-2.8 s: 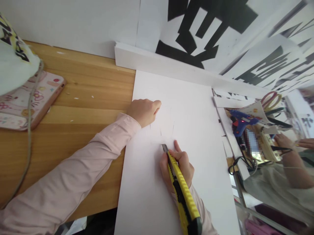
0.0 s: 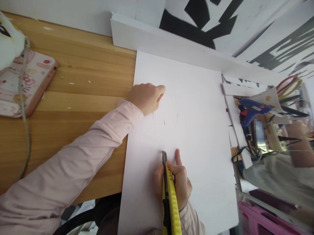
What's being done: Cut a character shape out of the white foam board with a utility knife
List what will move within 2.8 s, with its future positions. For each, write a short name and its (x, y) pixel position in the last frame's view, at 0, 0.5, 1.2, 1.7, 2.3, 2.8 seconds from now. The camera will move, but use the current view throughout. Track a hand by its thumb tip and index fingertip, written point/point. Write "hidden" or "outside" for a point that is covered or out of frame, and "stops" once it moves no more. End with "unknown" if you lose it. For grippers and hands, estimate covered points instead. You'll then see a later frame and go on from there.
yellow utility knife: hidden (188, 171) (188, 173) (183, 173) (187, 174) (180, 174)

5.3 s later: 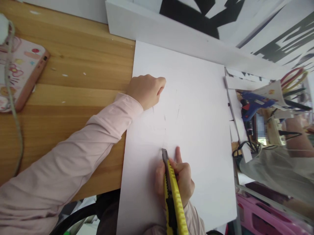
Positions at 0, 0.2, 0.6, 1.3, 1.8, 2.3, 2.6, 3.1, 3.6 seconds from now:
yellow utility knife: (173, 194) (171, 197) (165, 202) (212, 195) (211, 171) (228, 133) (228, 130) (224, 131) (223, 137)
white foam board with cut lines: (179, 126) (179, 126) (179, 126) (179, 126) (179, 126) (179, 126) (179, 126) (205, 145) hidden
left hand: (153, 91)/(156, 93) (153, 91)/(155, 93) (154, 91)/(155, 93) (153, 90)/(153, 93) (151, 87)/(152, 90) (138, 85)/(135, 78) (138, 87)/(141, 81) (137, 79)/(130, 75) unknown
right hand: (163, 163)/(166, 169) (162, 166)/(165, 170) (159, 171)/(160, 178) (188, 164)/(191, 162) (187, 153)/(183, 149) (230, 127)/(206, 116) (235, 121)/(210, 113) (227, 122)/(204, 115) (227, 130)/(202, 121)

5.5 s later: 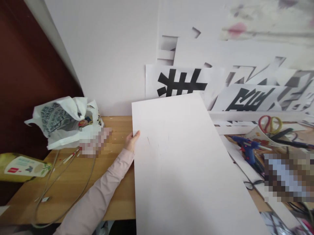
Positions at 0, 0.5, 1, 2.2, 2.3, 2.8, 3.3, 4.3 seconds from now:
yellow utility knife: hidden hidden (184, 182) (179, 183) (179, 183) (176, 183) (174, 184) (173, 182)
white foam board with cut lines: (183, 159) (182, 160) (178, 159) (177, 155) (177, 154) (176, 153) (176, 151) (175, 149)
left hand: (142, 131)/(141, 131) (148, 150)/(149, 147) (144, 158)/(148, 155) (143, 156)/(147, 152) (143, 157)/(149, 153) (143, 157)/(147, 156) (143, 158)/(149, 155) (144, 157)/(149, 153)

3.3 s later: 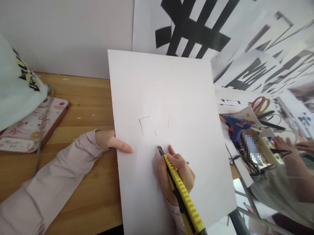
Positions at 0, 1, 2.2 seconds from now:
yellow utility knife: (181, 188) (180, 186) (182, 199)
right hand: (163, 160)/(165, 162) (162, 157)/(163, 158) (172, 206)/(177, 201)

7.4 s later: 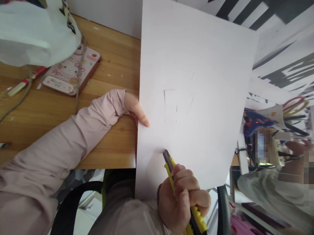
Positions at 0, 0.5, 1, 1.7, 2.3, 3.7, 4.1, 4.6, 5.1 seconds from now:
yellow utility knife: (185, 192) (183, 196) (244, 186) (235, 122) (238, 128) (236, 181) (246, 198) (221, 176) (214, 168)
white foam board with cut lines: (192, 104) (193, 105) (198, 105) (203, 106) (203, 105) (215, 144) (231, 119) (236, 87) (224, 80)
right hand: (186, 187)/(184, 207) (191, 202)/(186, 223) (313, 212)/(238, 156) (237, 117)/(229, 118) (231, 123)/(230, 118) (227, 157)/(227, 151) (231, 166)/(237, 164) (211, 150)/(216, 145) (203, 141)/(208, 139)

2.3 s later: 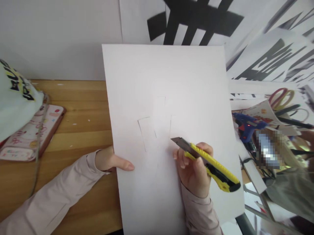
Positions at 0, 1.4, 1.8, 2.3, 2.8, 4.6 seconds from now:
yellow utility knife: (208, 164) (238, 229) outside (217, 225) (207, 212) (195, 220)
white foam board with cut lines: (173, 133) (199, 177) (197, 152) (187, 119) (177, 110) (152, 91)
left hand: (134, 170)/(140, 162) (152, 197)/(148, 169) (147, 210)/(141, 173) (162, 188)/(153, 160) (157, 167)/(153, 148) (158, 165)/(150, 178)
right hand: (198, 157)/(198, 149) (214, 197)/(215, 182) (219, 215)/(228, 206) (193, 190)/(198, 181) (183, 178)/(188, 173) (172, 180)/(175, 184)

